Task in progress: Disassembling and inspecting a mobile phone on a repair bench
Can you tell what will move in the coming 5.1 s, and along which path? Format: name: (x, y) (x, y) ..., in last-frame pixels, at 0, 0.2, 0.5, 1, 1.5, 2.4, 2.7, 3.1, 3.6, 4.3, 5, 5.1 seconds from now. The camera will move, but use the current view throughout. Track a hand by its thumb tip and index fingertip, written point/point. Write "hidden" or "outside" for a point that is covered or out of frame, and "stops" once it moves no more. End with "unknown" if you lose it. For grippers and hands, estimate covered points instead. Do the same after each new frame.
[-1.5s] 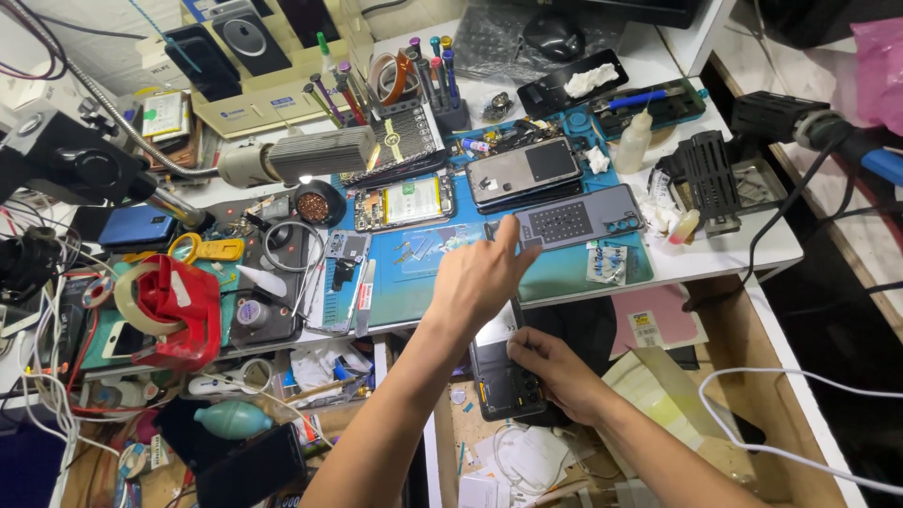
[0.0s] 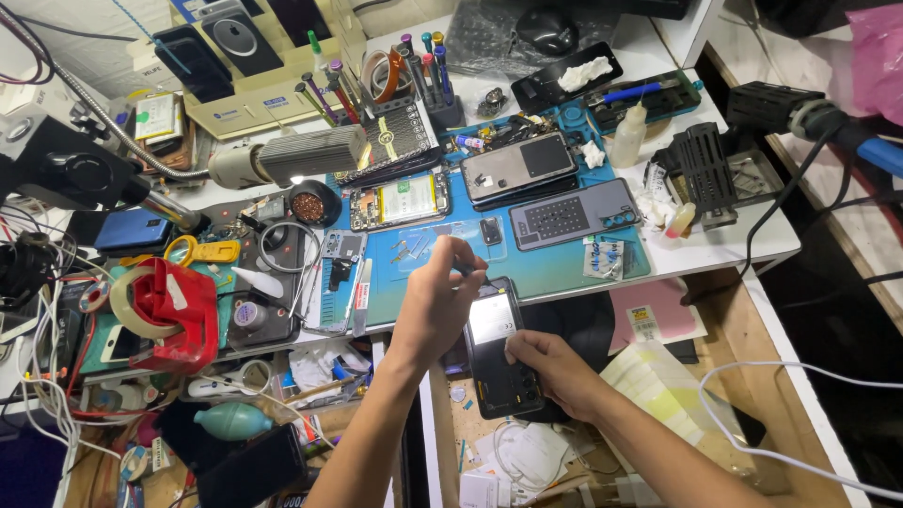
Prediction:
small precision screwdriver: (464, 268) (479, 274) (492, 274) hidden hidden hidden hidden hidden (480, 265) (512, 282) (511, 279) (509, 266)
left hand: (478, 276)/(470, 267) (490, 279)/(486, 269) (502, 279)/(493, 273) (511, 271)/(497, 257) (524, 265)/(491, 264) (533, 266)/(500, 257) (535, 270)/(504, 261) (534, 273)/(508, 253) (490, 270)/(494, 245) (508, 290)/(494, 289) (505, 283)/(494, 287) (509, 276)/(493, 278)

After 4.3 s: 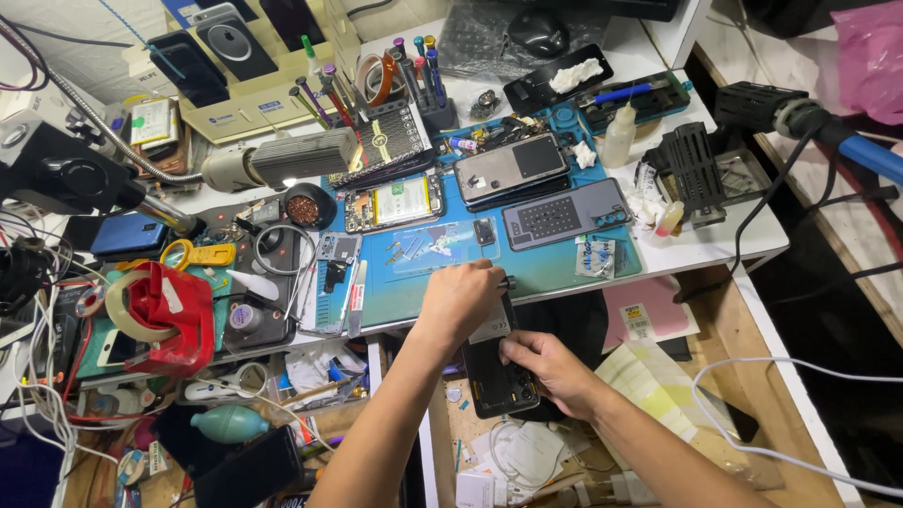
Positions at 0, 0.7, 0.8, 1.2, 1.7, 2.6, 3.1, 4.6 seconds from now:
small precision screwdriver: (505, 282) (505, 279) (502, 266) (533, 210) (508, 253) (518, 276) (519, 279) (513, 203)
left hand: (502, 290)/(488, 289) (499, 283)/(488, 287) (502, 276)/(487, 278) (532, 216)/(520, 223) (506, 259)/(495, 262) (493, 276)/(498, 280) (493, 277)/(496, 276) (532, 202)/(503, 215)

